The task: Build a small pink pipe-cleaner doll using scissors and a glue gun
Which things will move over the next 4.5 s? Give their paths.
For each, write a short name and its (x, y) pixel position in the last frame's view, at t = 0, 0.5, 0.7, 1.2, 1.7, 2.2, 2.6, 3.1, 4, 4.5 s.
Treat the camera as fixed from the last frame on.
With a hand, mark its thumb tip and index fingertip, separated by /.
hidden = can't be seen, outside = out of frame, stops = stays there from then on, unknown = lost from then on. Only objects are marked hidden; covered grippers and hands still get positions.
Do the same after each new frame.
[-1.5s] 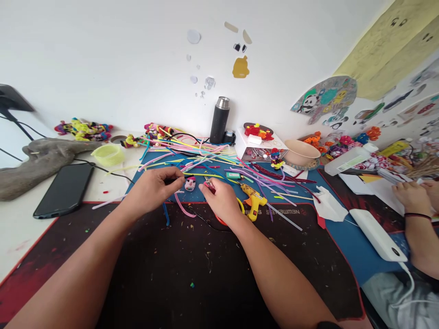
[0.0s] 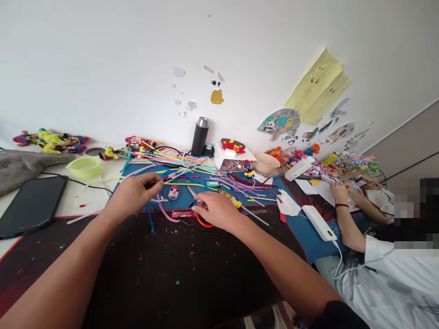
scissors with red and yellow handles: (203, 214) (201, 210) (200, 210) (205, 202) (185, 213) (187, 221) (188, 221) (185, 225) (189, 224) (189, 226)
short black pipe-cleaner piece: (166, 181) (167, 182) (167, 181) (176, 187) (176, 185) (169, 179) (169, 177) (175, 182) (176, 187) (176, 189)
left hand: (164, 183)/(160, 189) (165, 185)/(162, 189) (165, 185)/(162, 190) (178, 188)/(171, 196) (178, 189)/(172, 193) (170, 182)/(165, 189) (168, 180)/(165, 186) (171, 186)/(169, 191) (172, 188)/(172, 192) (173, 189)/(173, 193)
right hand: (191, 208)/(192, 202) (203, 215)/(203, 207) (204, 214)/(201, 210) (203, 203)/(205, 202) (187, 201)/(184, 206) (189, 206)/(177, 213) (199, 204)/(176, 210) (178, 210)/(173, 215) (171, 213)/(177, 218) (168, 214)/(179, 219)

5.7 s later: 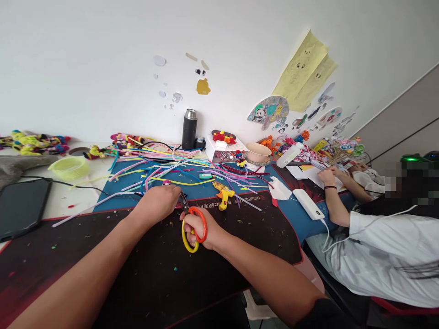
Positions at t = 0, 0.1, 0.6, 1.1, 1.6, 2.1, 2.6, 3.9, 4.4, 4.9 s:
scissors with red and yellow handles: (191, 222) (191, 223) (191, 223) (199, 218) (211, 211) (208, 208) (200, 214) (201, 222) stops
pink lighter: (171, 207) (171, 207) (171, 207) (171, 207) (171, 207) (171, 207) (171, 207) (167, 193) (165, 188) (176, 183)
short black pipe-cleaner piece: hidden hidden hidden hidden hidden (182, 185) (166, 185) (157, 176) (159, 178) (166, 184)
right hand: (183, 223)/(182, 217) (184, 223)/(182, 217) (181, 221)/(181, 217) (185, 208)/(186, 214) (195, 202)/(206, 211) (191, 205)/(201, 210) (195, 217)/(201, 210) (162, 193)/(167, 194) (157, 186)/(162, 191) (167, 179)/(171, 184)

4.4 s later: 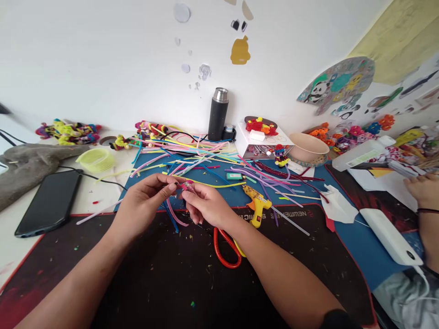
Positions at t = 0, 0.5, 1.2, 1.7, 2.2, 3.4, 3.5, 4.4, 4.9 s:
pink lighter: (188, 189) (203, 184) (208, 182) (207, 183) (204, 184) (192, 189) (191, 190) (188, 196) (193, 201)
short black pipe-cleaner piece: (178, 186) (187, 192) (169, 183) (187, 193) (189, 194) (181, 186) (182, 186) (183, 188) (185, 190)
left hand: (181, 184)/(177, 186) (187, 192)/(183, 186) (174, 179)/(166, 190) (188, 192)/(185, 190) (189, 193)/(186, 193) (182, 185)/(180, 189) (182, 185)/(180, 190) (184, 187)/(183, 191) (185, 189)/(184, 193)
right hand: (176, 195)/(182, 199) (188, 187)/(193, 190) (194, 185)/(199, 189) (191, 187)/(200, 191) (191, 189)/(200, 193) (188, 187)/(183, 195) (186, 190)/(182, 195) (183, 195)/(198, 209) (184, 200)/(197, 212)

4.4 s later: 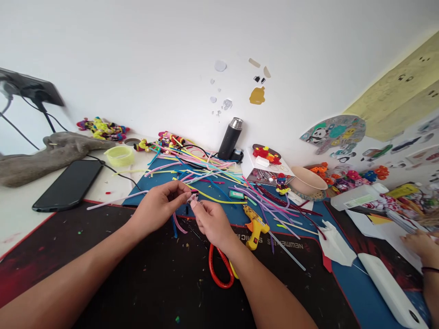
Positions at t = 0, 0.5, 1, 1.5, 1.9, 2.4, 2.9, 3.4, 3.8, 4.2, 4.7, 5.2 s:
pink lighter: (195, 202) (197, 208) (197, 206) (198, 206) (198, 206) (199, 205) (199, 205) (198, 203) (202, 196) (206, 195) stops
right hand: (191, 200)/(200, 217) (189, 205)/(199, 220) (189, 205)/(198, 219) (189, 206)/(198, 220) (188, 205)/(199, 219) (190, 202)/(198, 217) (189, 203)/(199, 218) (189, 200)/(200, 216) (199, 193)/(197, 206) (204, 188)/(199, 203) (198, 193)/(200, 203) (196, 196)/(203, 204)

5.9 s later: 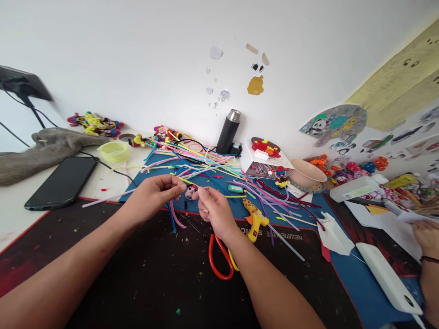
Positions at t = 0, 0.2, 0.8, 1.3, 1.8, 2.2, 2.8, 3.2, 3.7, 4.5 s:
pink lighter: (203, 192) (197, 195) (196, 202) (196, 202) (195, 202) (198, 200) (198, 200) (198, 200) (196, 201) (203, 191)
left hand: (193, 185)/(185, 191) (195, 186)/(186, 193) (195, 190)/(188, 195) (196, 190)/(189, 198) (196, 192)/(189, 199) (198, 190)/(189, 198) (198, 190)/(189, 198) (198, 191)/(189, 198) (198, 192)/(189, 199) (192, 194)/(189, 197)
right hand: (199, 186)/(195, 199) (195, 189)/(194, 206) (186, 199)/(198, 215) (186, 201)/(198, 215) (186, 202)/(196, 216) (188, 199)/(197, 214) (188, 198)/(197, 213) (188, 198)/(197, 213) (186, 199)/(198, 213) (200, 185)/(196, 199)

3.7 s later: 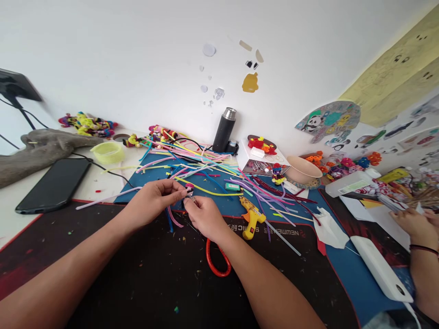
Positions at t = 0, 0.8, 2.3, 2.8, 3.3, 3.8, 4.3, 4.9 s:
pink lighter: (193, 200) (198, 190) (203, 188) (204, 189) (204, 189) (193, 191) (190, 194) (192, 200)
right hand: (183, 199)/(194, 212) (195, 183)/(192, 198) (196, 183)/(193, 194) (193, 186)/(197, 196) (193, 186)/(198, 196) (191, 186)/(188, 201) (184, 195)/(194, 212) (184, 200)/(194, 213)

